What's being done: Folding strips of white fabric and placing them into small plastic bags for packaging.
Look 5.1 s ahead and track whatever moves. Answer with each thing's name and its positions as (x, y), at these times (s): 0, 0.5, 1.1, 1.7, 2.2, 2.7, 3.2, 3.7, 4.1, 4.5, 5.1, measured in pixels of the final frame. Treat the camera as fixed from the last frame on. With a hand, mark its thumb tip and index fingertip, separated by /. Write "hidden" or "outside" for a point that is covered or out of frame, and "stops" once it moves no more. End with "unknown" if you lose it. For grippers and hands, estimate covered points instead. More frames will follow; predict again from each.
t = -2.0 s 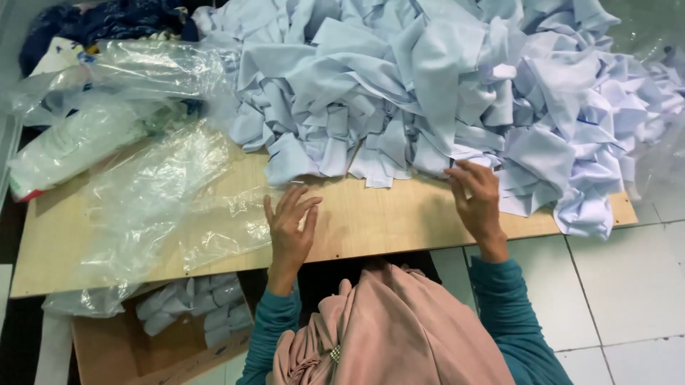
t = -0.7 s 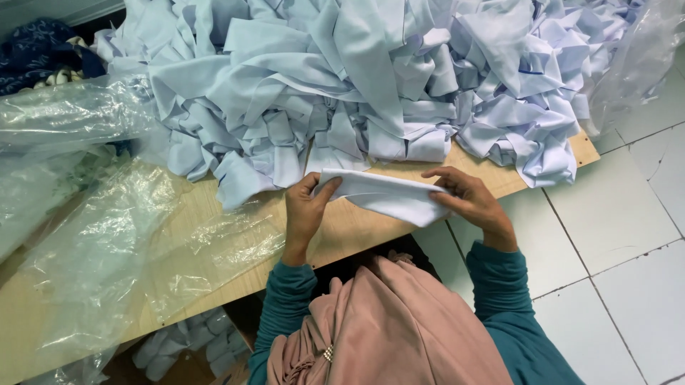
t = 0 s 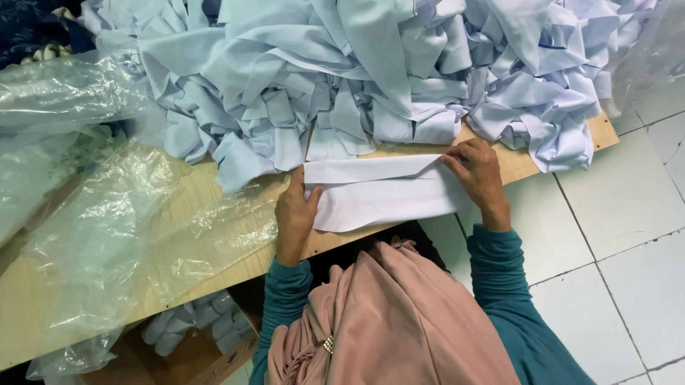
left hand: (320, 189)/(303, 168) (323, 189)/(322, 170) (322, 179)/(320, 180) (346, 189)/(348, 181) (338, 197)/(334, 190) (336, 193)/(331, 193) (344, 212)/(342, 200) (360, 249)/(350, 218) (352, 246)/(352, 230) (347, 236)/(348, 231) (335, 210)/(334, 198)
right hand: (440, 158)/(447, 155) (430, 175)/(425, 172) (428, 182)/(423, 164) (441, 155)/(441, 151) (450, 193)/(454, 188) (453, 191)/(457, 186) (438, 186)/(439, 179) (428, 217)/(420, 206) (450, 216)/(439, 211) (463, 206)/(458, 201) (459, 172)/(459, 164)

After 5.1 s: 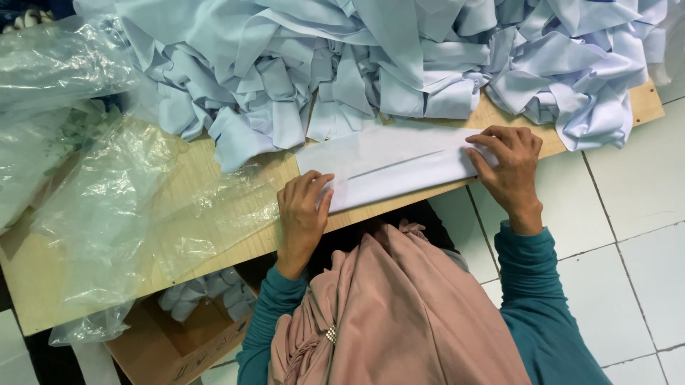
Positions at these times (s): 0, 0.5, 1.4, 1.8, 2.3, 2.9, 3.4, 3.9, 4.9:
white fabric piece with a slit: (398, 169) (390, 167) (403, 175) (410, 176) (407, 176) (398, 178) (368, 182) (373, 180) (379, 181)
left hand: (330, 190)/(330, 177) (324, 157)/(320, 150) (370, 194)/(371, 185) (417, 178)/(421, 166) (418, 185)/(439, 157) (421, 187)/(442, 154) (407, 156)/(408, 138) (399, 165)/(405, 158) (406, 166)/(412, 142)
right hand: (470, 148)/(470, 139) (447, 138)/(451, 131) (488, 156)/(468, 152) (492, 146)/(483, 139) (476, 146)/(490, 131) (463, 152)/(462, 140) (413, 164)/(409, 128) (446, 154)/(449, 145) (425, 173)/(415, 162)

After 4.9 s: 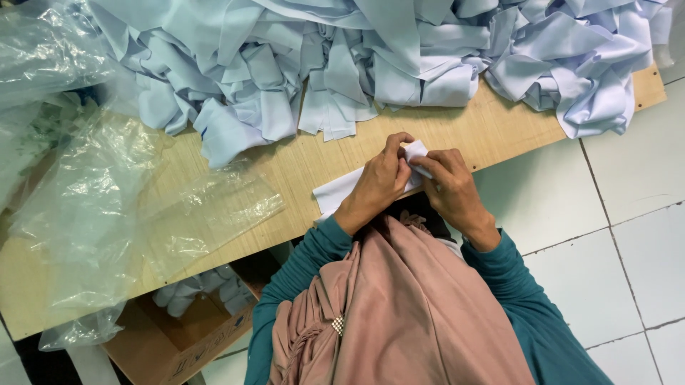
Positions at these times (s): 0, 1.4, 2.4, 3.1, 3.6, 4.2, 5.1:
white fabric piece with a slit: (377, 179) (386, 178) (382, 175) (387, 170) (392, 166) (382, 171) (374, 174)
left hand: (404, 163)/(411, 138) (387, 187)/(392, 170) (359, 197)/(354, 186) (375, 201)/(369, 196) (381, 192)/(391, 172) (380, 193)/(390, 174) (376, 193)/(371, 162)
right hand: (424, 169)/(414, 159) (418, 166)/(406, 156) (402, 156)/(410, 132) (402, 156)/(414, 131) (401, 156)/(410, 140) (397, 180)/(385, 161) (388, 164)/(381, 162)

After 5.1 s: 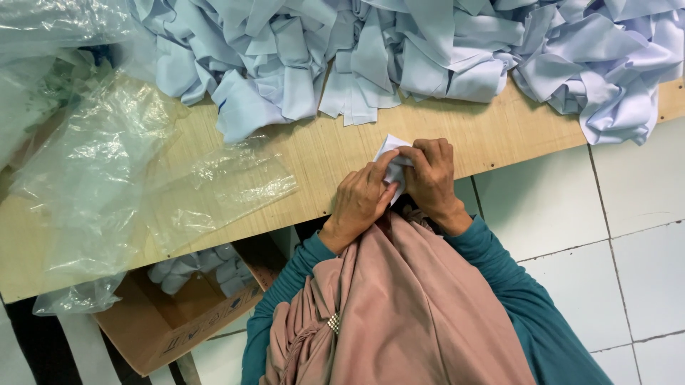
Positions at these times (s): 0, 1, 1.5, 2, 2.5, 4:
white fabric piece with a slit: (394, 163) (389, 168) (391, 178) (354, 181) (310, 167) (250, 177)
left hand: (395, 182)/(395, 149) (379, 174)/(382, 145) (375, 183)/(387, 171) (274, 192)/(257, 179) (271, 199)/(258, 196) (289, 197)/(258, 168)
right hand: (408, 154)/(402, 152) (398, 170)/(397, 163) (395, 186)/(395, 162) (369, 186)/(354, 174) (319, 175)/(310, 155) (268, 175)/(256, 171)

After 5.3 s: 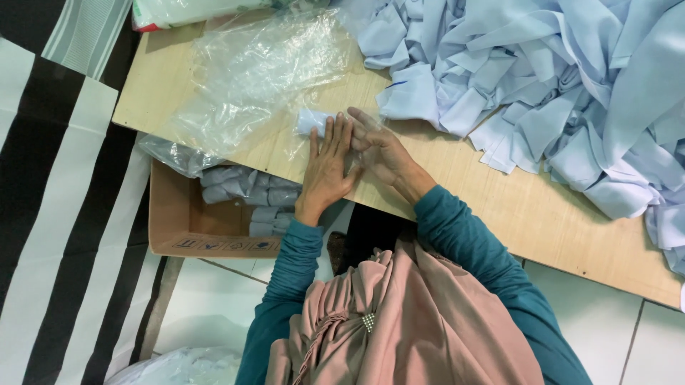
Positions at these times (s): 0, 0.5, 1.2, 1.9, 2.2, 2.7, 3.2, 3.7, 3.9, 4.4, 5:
white fabric piece with a slit: (317, 124) (319, 119) (297, 118) stops
wide white fabric piece: hidden (539, 130) (551, 129) (562, 176) (560, 181) (522, 186) (529, 183) (514, 209) (528, 207) (504, 216) (518, 203)
narrow white fabric strip: hidden hidden hidden hidden hidden (479, 223) (476, 216) (501, 227) (513, 218) (501, 235) (528, 241)
long tapered white fabric piece: (642, 86) (642, 86) (642, 86) (642, 86) (642, 86) (655, 152) (646, 150) stops
left hand: (366, 165)/(353, 121) (368, 150)/(354, 116) (368, 140)/(359, 114) (506, 217)/(519, 177) (484, 208)/(500, 201) (408, 184)/(419, 181) (476, 216)/(473, 197) (440, 215)/(452, 212) (451, 215)/(466, 206) (444, 219)/(459, 218) (488, 138)/(481, 142)
right hand: (362, 145)/(356, 113) (415, 144)/(406, 128) (513, 162)/(512, 155) (460, 241)/(453, 235) (503, 224)/(497, 211) (615, 170)/(610, 174) (575, 186)/(581, 169) (554, 249)/(550, 250) (590, 232)/(593, 223) (561, 254)/(557, 247) (606, 214)/(594, 214)

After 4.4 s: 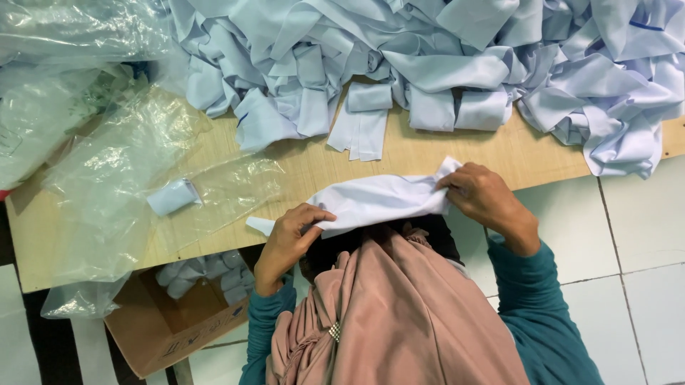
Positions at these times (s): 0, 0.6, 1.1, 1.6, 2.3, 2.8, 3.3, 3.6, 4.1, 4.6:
wide white fabric piece: (369, 195) (390, 168) (392, 169) (389, 150) (399, 135) (400, 137) (391, 146) (397, 154) stops
narrow white fabric strip: (383, 209) (402, 204) (402, 204) (402, 204) (402, 204) (409, 200) (403, 203) (435, 211) (421, 238) (431, 203)
left hand: (323, 225)/(334, 217) (307, 139)/(312, 142) (339, 187)/(334, 185) (339, 162)/(342, 151) (349, 186)/(351, 172) (354, 191)/(348, 172) (350, 190)/(345, 173) (372, 213)/(368, 193) (407, 234)/(418, 222) (335, 219)/(346, 204)
right hand: (449, 192)/(442, 189) (464, 137)/(458, 141) (445, 144)/(447, 142) (463, 117)/(466, 111) (476, 79)/(480, 79) (465, 180)/(473, 163) (455, 177)/(459, 172) (464, 200)/(467, 194) (435, 231)/(436, 223) (525, 173)/(534, 171)

